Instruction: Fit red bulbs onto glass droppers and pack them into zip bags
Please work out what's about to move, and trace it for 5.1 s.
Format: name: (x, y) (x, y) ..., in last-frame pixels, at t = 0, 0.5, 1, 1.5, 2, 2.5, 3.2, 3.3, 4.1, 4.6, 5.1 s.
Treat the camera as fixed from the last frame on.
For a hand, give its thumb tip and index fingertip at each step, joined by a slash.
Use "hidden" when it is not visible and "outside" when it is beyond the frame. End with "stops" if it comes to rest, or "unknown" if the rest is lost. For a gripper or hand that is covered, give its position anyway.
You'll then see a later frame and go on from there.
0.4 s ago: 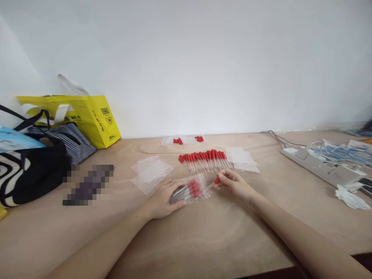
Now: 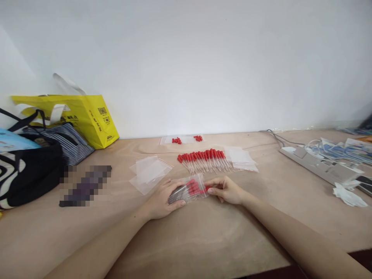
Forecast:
clear zip bag with red-bulb droppers: (188, 190) (187, 190) (186, 193) (179, 188) (176, 179) (176, 176) (177, 175) (177, 173) (175, 173) (170, 172) (163, 163)
glass dropper with red bulb: (201, 191) (192, 197) hidden hidden hidden hidden hidden hidden hidden hidden hidden
left hand: (184, 202)/(187, 185) (184, 202)/(187, 186) (180, 200)/(188, 188) (176, 190)/(180, 180) (174, 198)/(177, 188) (168, 191)/(172, 188) (175, 184)/(178, 184) (178, 184)/(183, 184) (161, 184)/(162, 185) (149, 178)/(148, 170) (153, 178)/(160, 169)
right hand: (207, 192)/(202, 189) (200, 195)/(200, 191) (201, 199)/(202, 197) (195, 188)/(187, 187) (191, 184)/(191, 184) (191, 179)/(196, 183) (187, 180)/(191, 184) (186, 181)/(190, 184) (189, 179)/(191, 183) (180, 178)/(180, 179) (178, 177)/(178, 171)

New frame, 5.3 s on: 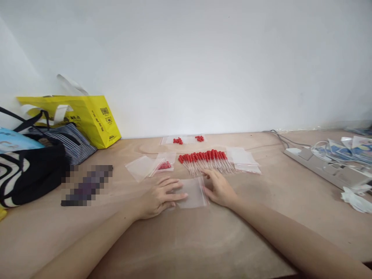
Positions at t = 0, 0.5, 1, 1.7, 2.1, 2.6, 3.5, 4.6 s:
glass dropper with red bulb: hidden hidden hidden hidden hidden (216, 157) (196, 185) (189, 195)
left hand: (174, 203)/(186, 196) (192, 211)/(193, 187) unknown
right hand: (204, 186)/(199, 174) (211, 193)/(209, 193) (211, 202)/(201, 197) (209, 224)/(196, 205) (216, 151)/(216, 150) (212, 147)/(213, 150) (205, 176)/(208, 177) (211, 169)/(209, 169)

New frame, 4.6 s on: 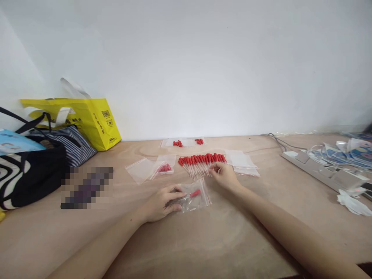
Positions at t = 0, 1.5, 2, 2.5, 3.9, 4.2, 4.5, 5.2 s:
glass dropper with red bulb: hidden (212, 185) (193, 199) hidden hidden hidden hidden hidden
glass dropper with red bulb: hidden hidden hidden hidden (202, 195) (196, 199) (190, 201) (191, 201)
right hand: (210, 171)/(209, 171) (219, 173)/(221, 177) (203, 197)/(202, 198) (211, 166)/(210, 167) (211, 187)/(216, 187) (206, 200)/(205, 197) (202, 199)/(204, 199) (222, 160)/(225, 160)

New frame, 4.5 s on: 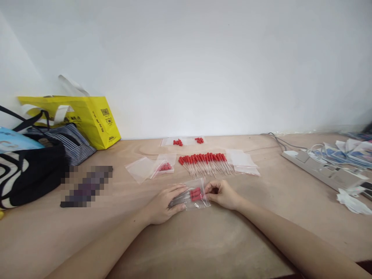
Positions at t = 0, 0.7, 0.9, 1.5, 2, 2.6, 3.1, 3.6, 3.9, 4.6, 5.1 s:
glass dropper with red bulb: hidden hidden (225, 164) (219, 175) (200, 184) (191, 191) hidden hidden hidden hidden hidden
right hand: (203, 198)/(205, 197) (223, 159)/(225, 159) (222, 158)/(224, 157) (218, 170)/(223, 168) (204, 181)/(206, 179) (199, 185)/(203, 188) (201, 187)/(195, 182) (200, 184)/(204, 192) (198, 190)/(199, 191) (211, 173)/(211, 171) (218, 158)/(221, 157)

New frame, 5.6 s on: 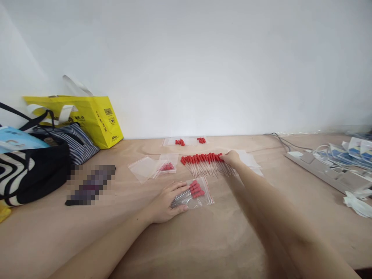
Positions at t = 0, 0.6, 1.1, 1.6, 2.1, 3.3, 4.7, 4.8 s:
clear zip bag: (193, 193) (193, 192) (192, 192) (192, 193) (191, 193) (179, 188) (181, 181) (181, 181)
glass dropper with red bulb: (226, 164) (220, 175) (220, 181) (201, 196) (195, 199) hidden hidden hidden
left hand: (187, 207)/(190, 187) (187, 206)/(190, 186) (186, 207)/(191, 184) (186, 208)/(189, 186) (186, 208)/(190, 185) (183, 201)/(190, 194) (171, 195)/(177, 194) (171, 194)/(176, 193)
right hand: (220, 157)/(223, 159) (223, 161)/(225, 155) (223, 175)/(226, 172) (210, 195)/(205, 195) (206, 199)/(206, 198) (199, 181)/(199, 181) (197, 187)/(196, 187) (197, 188)/(196, 188)

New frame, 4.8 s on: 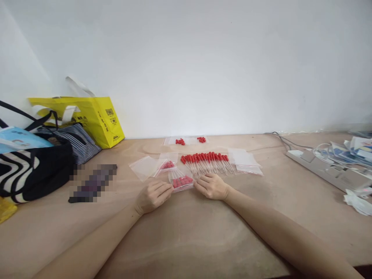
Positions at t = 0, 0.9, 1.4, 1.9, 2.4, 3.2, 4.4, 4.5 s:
clear zip bag: (181, 179) (180, 177) (180, 177) (181, 177) (179, 176) (178, 183) (166, 157) (166, 157)
left hand: (171, 192)/(176, 192) (183, 187)/(185, 189) (175, 187)/(180, 187) (173, 186)/(178, 186) (172, 187)/(177, 187) (175, 182)/(168, 179) (163, 152)/(159, 150) (160, 157)/(156, 152)
right hand: (196, 186)/(196, 186) (190, 189)/(192, 190) (188, 187)/(186, 186) (184, 187)/(182, 186) (180, 187)/(182, 190) (194, 195)/(195, 192) (204, 194)/(201, 192) (204, 193)/(201, 193)

